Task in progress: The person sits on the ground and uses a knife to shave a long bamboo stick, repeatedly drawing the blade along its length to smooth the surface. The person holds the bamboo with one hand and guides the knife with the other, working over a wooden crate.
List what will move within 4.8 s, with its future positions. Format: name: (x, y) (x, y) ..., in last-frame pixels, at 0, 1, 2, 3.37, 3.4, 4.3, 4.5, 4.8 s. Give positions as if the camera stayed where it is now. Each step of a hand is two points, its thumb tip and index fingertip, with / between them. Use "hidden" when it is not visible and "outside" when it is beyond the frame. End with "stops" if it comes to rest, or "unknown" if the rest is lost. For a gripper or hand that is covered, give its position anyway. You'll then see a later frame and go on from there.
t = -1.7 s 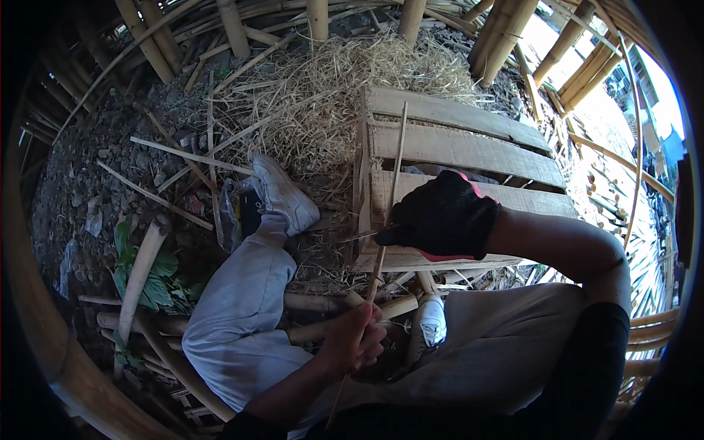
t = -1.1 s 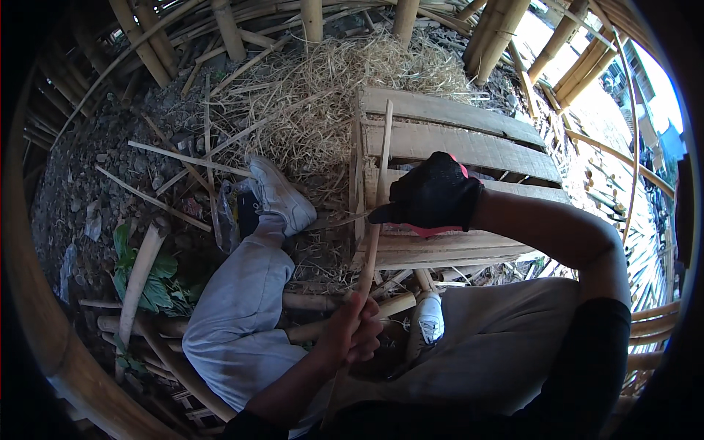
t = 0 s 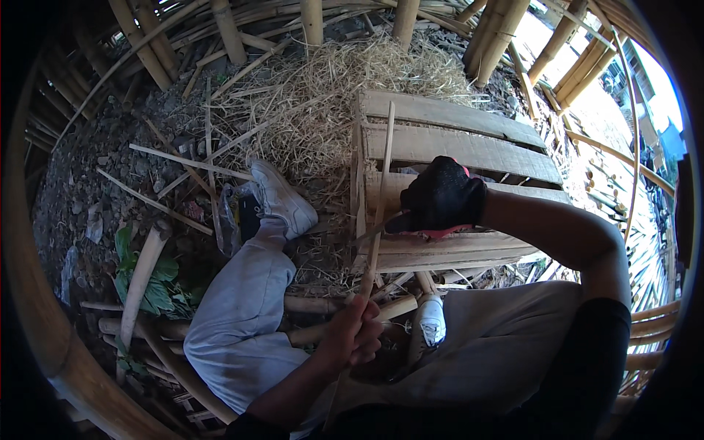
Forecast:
knife: (385, 225) (367, 236) (381, 208) (376, 227) (381, 196) (381, 192) (382, 199) (382, 192)
left hand: (355, 292)/(368, 319) (354, 295)/(364, 322) (356, 294)/(364, 321) (365, 305)/(376, 324) (365, 305)/(377, 324) (357, 300)/(367, 323) stops
right hand: (391, 231)/(422, 213) (372, 228)/(417, 218) (380, 214)/(419, 212) (391, 210)/(425, 199) (395, 191)/(429, 185) (394, 202)/(431, 188) stops

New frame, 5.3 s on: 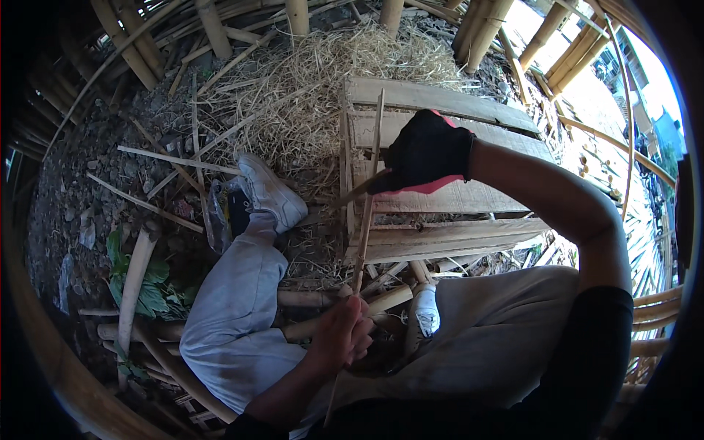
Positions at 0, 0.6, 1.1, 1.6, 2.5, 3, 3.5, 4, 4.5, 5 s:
knife: (366, 187) (378, 114) (372, 191) (390, 103) (424, 76) (464, 132) (427, 116) (387, 144) (375, 202) (389, 141)
right hand: (379, 172)/(418, 158) (380, 130)/(423, 131) (387, 182)/(420, 166) (404, 123)/(442, 117) (422, 94)/(450, 104) (469, 126)/(485, 136) (426, 131)/(434, 119) (394, 170)/(415, 158) (393, 200)/(414, 182) (406, 154)/(427, 141)

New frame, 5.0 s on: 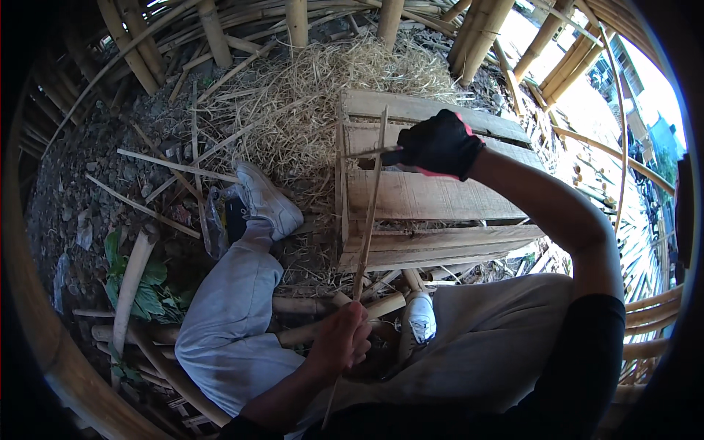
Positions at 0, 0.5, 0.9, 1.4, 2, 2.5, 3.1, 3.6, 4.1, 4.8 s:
knife: (380, 152) (417, 113) (400, 112) (462, 84) (380, 147) (361, 207) (383, 138) (381, 196) (375, 232) (374, 186)
left hand: (355, 300)/(365, 323) (360, 300)/(372, 322) (358, 302)/(369, 324) (353, 298)/(366, 320) (339, 293)/(352, 323) (348, 298)/(360, 323) (357, 300)/(363, 323) stops
right hand: (396, 164)/(417, 152) (414, 126)/(434, 120) (403, 129)/(429, 124) (452, 96)/(466, 102) (387, 175)/(401, 165) (376, 214)/(393, 197) (393, 157)/(417, 149) (391, 206)/(414, 190) (384, 230)/(415, 213) (378, 203)/(408, 188)

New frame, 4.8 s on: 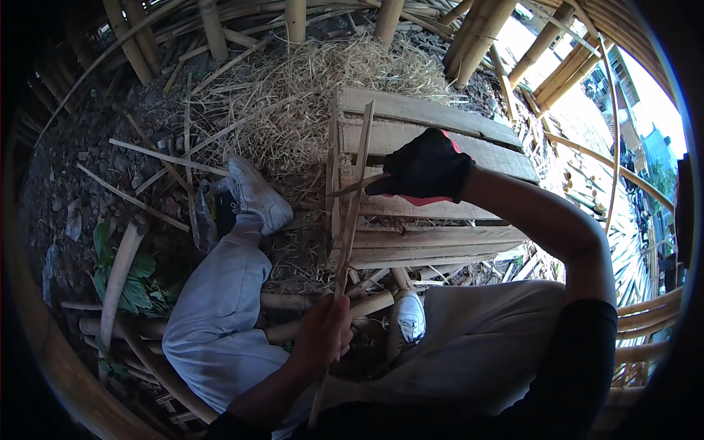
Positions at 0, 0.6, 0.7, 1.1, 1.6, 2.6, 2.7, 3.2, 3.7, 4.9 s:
knife: (366, 183) (373, 164) (360, 184) (359, 177) (361, 173) (353, 222) (368, 161) (360, 181) (355, 208) (356, 153)
right hand: (370, 200)/(400, 186) (378, 181)/(407, 170) (372, 204)/(398, 189) (374, 187)/(394, 176) (373, 179)/(405, 171) (366, 219)/(395, 208) (375, 180)/(403, 178) (374, 194)/(402, 189) (370, 189)/(403, 188) (369, 173)/(399, 178)

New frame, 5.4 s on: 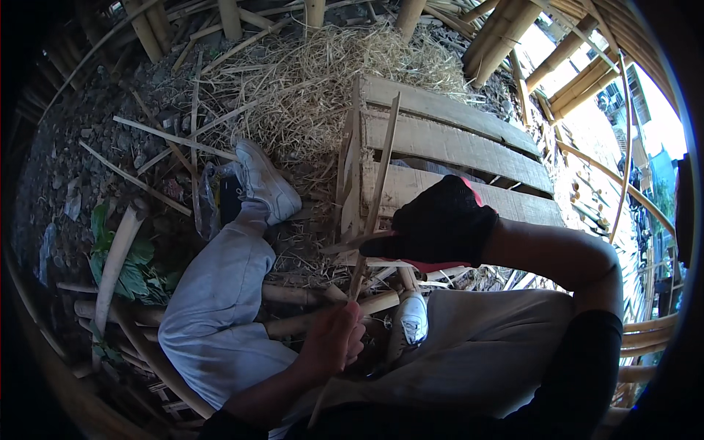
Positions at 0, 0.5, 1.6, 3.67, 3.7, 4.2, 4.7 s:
long thin bamboo stick: (362, 257) (362, 260) (366, 262) (352, 253) (352, 255) (374, 260) (371, 271)
knife: (361, 243) (365, 220) (368, 222) (340, 243) (340, 248) (371, 245) (367, 221)
left hand: (352, 295)/(358, 323) (353, 297)/(357, 323) (366, 310)/(363, 324) (334, 295)/(354, 320) (334, 296)/(355, 320) (355, 300)/(371, 326) (362, 297)/(370, 316)
right hand: (381, 241)/(421, 229) (384, 236)/(427, 226) (391, 216)/(428, 207) (358, 242)/(355, 226) (357, 248)/(349, 230) (391, 238)/(383, 217) (385, 198)/(420, 222)

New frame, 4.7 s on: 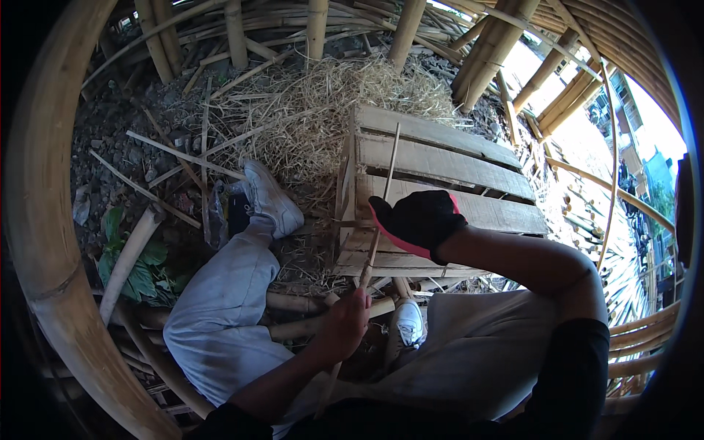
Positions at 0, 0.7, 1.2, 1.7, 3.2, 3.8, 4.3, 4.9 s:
long thin bamboo stick: (368, 267) (370, 261) (375, 250) (375, 260) (375, 251) (371, 250) (372, 251) (367, 245)
knife: (364, 224) (384, 257) (404, 235) (374, 241) (395, 180) (387, 188) (385, 187) (383, 197)
left hand: (361, 289)/(368, 309) (358, 290)/(364, 311) (362, 289)/(368, 312) (366, 296)/(369, 314) (360, 289)/(373, 303) (363, 302)/(359, 264) (361, 298)/(353, 271) (350, 284)/(368, 300)
right hand: (379, 203)/(410, 226) (404, 264)/(414, 247) (416, 246)/(427, 236) (389, 245)/(388, 236) (404, 176)/(431, 197) (389, 200)/(429, 203) (388, 201)/(427, 202) (404, 212)/(396, 207)

